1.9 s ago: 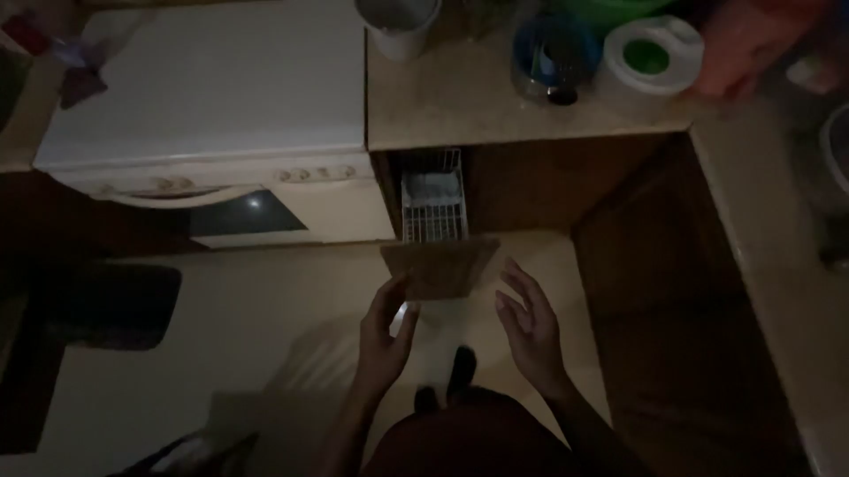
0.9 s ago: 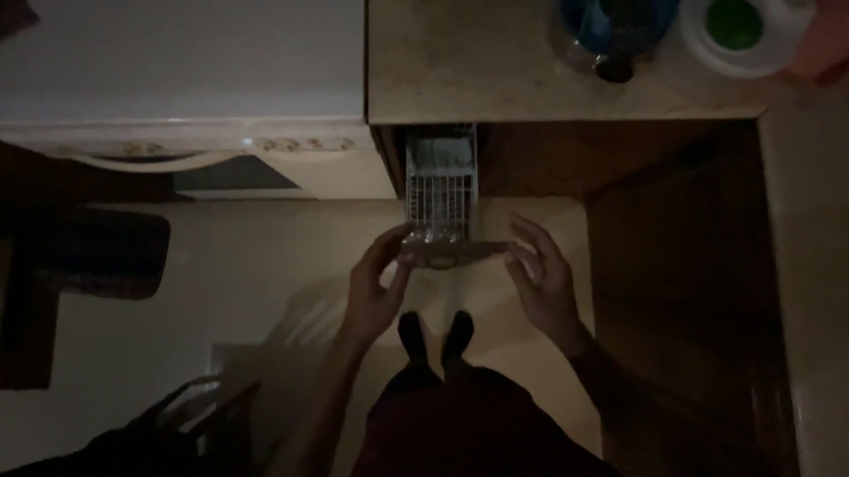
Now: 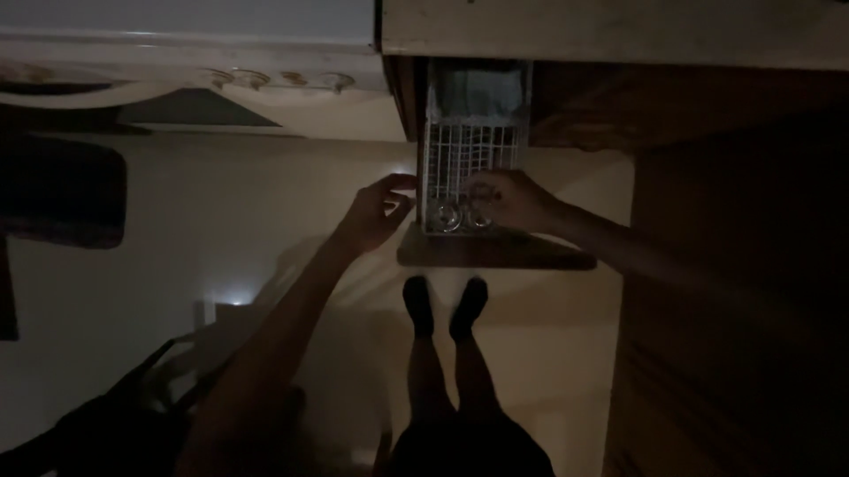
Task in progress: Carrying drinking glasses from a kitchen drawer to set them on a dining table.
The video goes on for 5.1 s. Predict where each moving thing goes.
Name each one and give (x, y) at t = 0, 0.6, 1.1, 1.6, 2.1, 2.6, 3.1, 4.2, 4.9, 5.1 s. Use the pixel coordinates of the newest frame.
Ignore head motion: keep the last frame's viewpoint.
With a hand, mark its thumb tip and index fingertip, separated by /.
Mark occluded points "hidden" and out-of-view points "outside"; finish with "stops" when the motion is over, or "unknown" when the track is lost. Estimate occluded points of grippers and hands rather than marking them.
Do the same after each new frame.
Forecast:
clear stemmed drinking glass: (447, 216) (461, 207) (507, 182) (473, 195) (421, 232) (403, 292) (398, 367) (380, 326) (418, 357) (421, 361)
left hand: (410, 200)/(417, 180) (450, 215)/(457, 196) (499, 180)/(510, 172) (458, 199)/(473, 180) (404, 234)/(413, 222) (375, 291)/(386, 269) (362, 383)/(372, 346) (360, 336)/(369, 293) (408, 439)/(383, 302) (411, 441)/(387, 309)
right hand: (473, 206)/(464, 189) (476, 200)/(475, 196) (516, 183)/(520, 175) (485, 186)/(485, 182) (430, 224)/(430, 221) (425, 297)/(415, 271) (417, 383)/(406, 343) (404, 431)/(399, 416) (431, 415)/(460, 310) (429, 420)/(458, 310)

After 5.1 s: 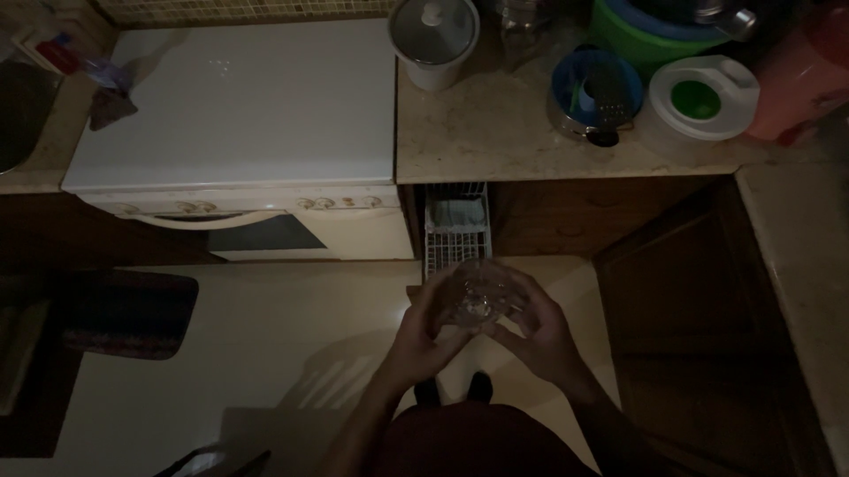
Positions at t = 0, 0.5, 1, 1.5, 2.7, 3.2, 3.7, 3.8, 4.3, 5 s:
clear stemmed drinking glass: (478, 294) (481, 293) (501, 306) (531, 266) (615, 292) (591, 319) (564, 317) (552, 319) (450, 348) (324, 382)
left hand: (478, 329)/(460, 265) (479, 329)/(460, 263) (492, 339)/(484, 271) (520, 292)/(531, 230) (580, 288)/(640, 273) (552, 310)/(628, 308) (530, 300)/(603, 318) (518, 298)/(591, 320) (430, 318)/(488, 367) (326, 343)/(354, 408)
right hand: (485, 324)/(495, 267) (489, 321)/(499, 265) (499, 335)/(520, 284) (518, 295)/(555, 252) (576, 293)/(647, 306) (554, 310)/(620, 342) (527, 299)/(584, 348) (517, 299)/(569, 348) (426, 320)/(448, 385) (317, 342)/(308, 417)

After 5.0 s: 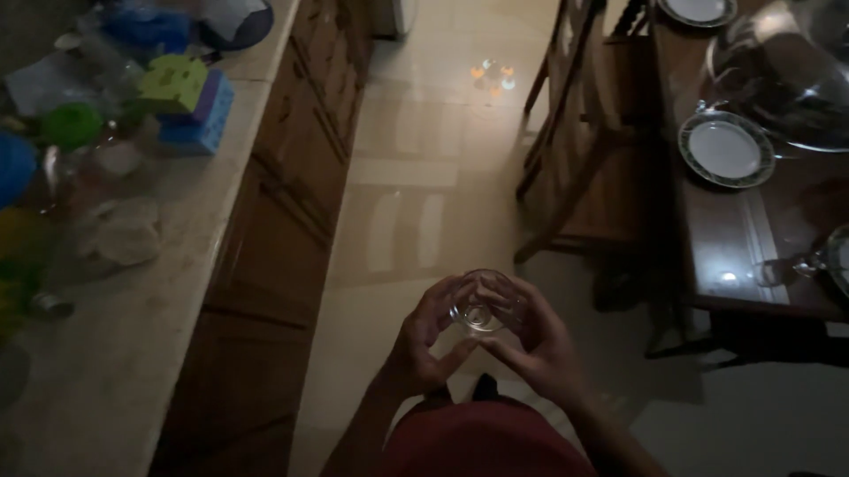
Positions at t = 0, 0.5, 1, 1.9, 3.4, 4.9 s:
clear stemmed drinking glass: (482, 303) (523, 314) (536, 304) (497, 215) outside outside
left hand: (476, 341)/(458, 275) (515, 352)/(505, 284) (529, 341)/(523, 273) (483, 247)/(486, 187) (432, 15)/outside outside
right hand: (484, 343)/(497, 277) (524, 354)/(542, 289) (535, 345)/(558, 281) (492, 252)/(522, 199) (441, 15)/outside outside

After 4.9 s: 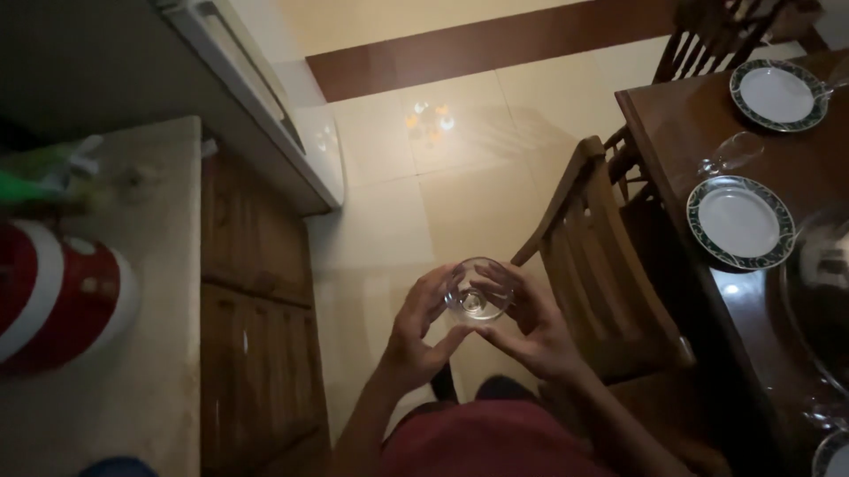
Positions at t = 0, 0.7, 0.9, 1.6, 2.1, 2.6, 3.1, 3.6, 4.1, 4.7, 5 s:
clear stemmed drinking glass: (478, 291) (479, 126) (479, 78) outside outside outside outside outside outside outside outside
left hand: (470, 329)/(451, 267) (471, 151)/(459, 102) (474, 103)/(460, 55) outside outside outside outside outside outside outside outside
right hand: (483, 331)/(494, 263) (480, 157)/(490, 108) (482, 108)/(490, 61) (479, 0)/outside outside outside outside outside outside outside outside

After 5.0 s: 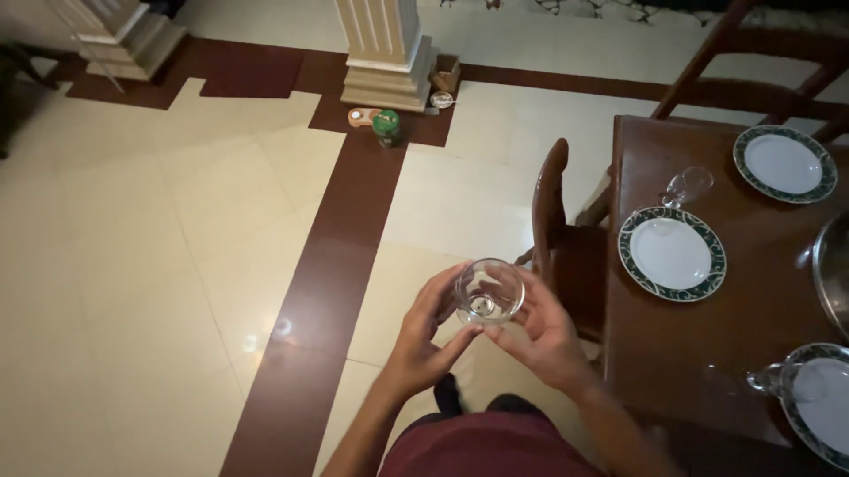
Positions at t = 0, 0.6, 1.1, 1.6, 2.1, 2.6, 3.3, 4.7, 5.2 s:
clear stemmed drinking glass: (488, 293) (490, 160) (488, 98) (490, 33) (504, 3) outside outside outside outside
left hand: (481, 330)/(462, 266) (482, 185)/(471, 128) (477, 119)/(469, 67) (475, 46)/outside (488, 13)/outside outside outside outside outside
right hand: (491, 328)/(505, 266) (489, 193)/(502, 145) (486, 128)/(502, 87) (483, 64)/(508, 30) (494, 33)/(521, 1) (511, 22)/outside outside outside outside

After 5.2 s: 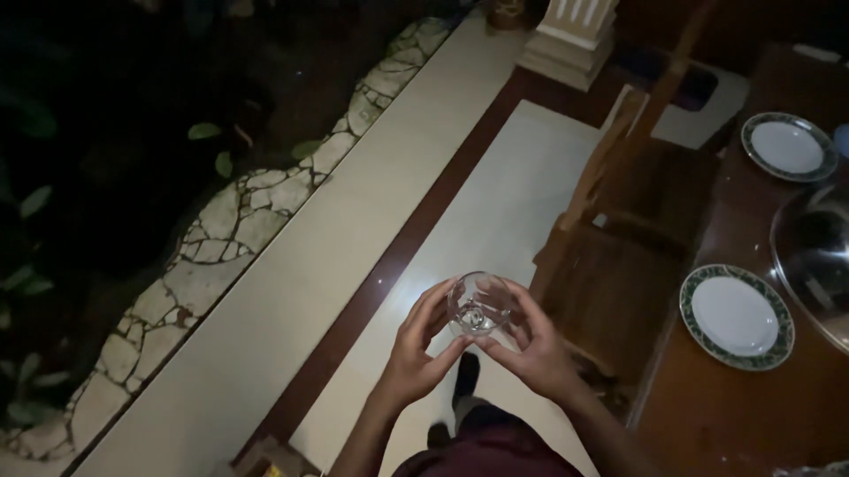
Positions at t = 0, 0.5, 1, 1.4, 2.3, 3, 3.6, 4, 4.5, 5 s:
clear stemmed drinking glass: (479, 307) (479, 163) (474, 98) (484, 79) (575, 22) (723, 52) (772, 44) (771, 39) (773, 34) (765, 62)
left hand: (469, 339)/(455, 280) (470, 186)/(458, 135) (461, 118)/(457, 67) (470, 96)/(471, 47) (556, 36)/outside (691, 59)/(738, 11) (729, 45)/(798, 12) (728, 39)/(807, 17) (735, 30)/(814, 19) (725, 58)/(805, 52)
right hand: (480, 340)/(490, 283) (481, 194)/(491, 150) (472, 131)/(489, 89) (478, 111)/(501, 71) (562, 57)/(600, 19) (689, 77)/(755, 55) (727, 53)/(805, 54) (727, 38)/(801, 52) (731, 28)/(807, 44) (724, 54)/(797, 72)

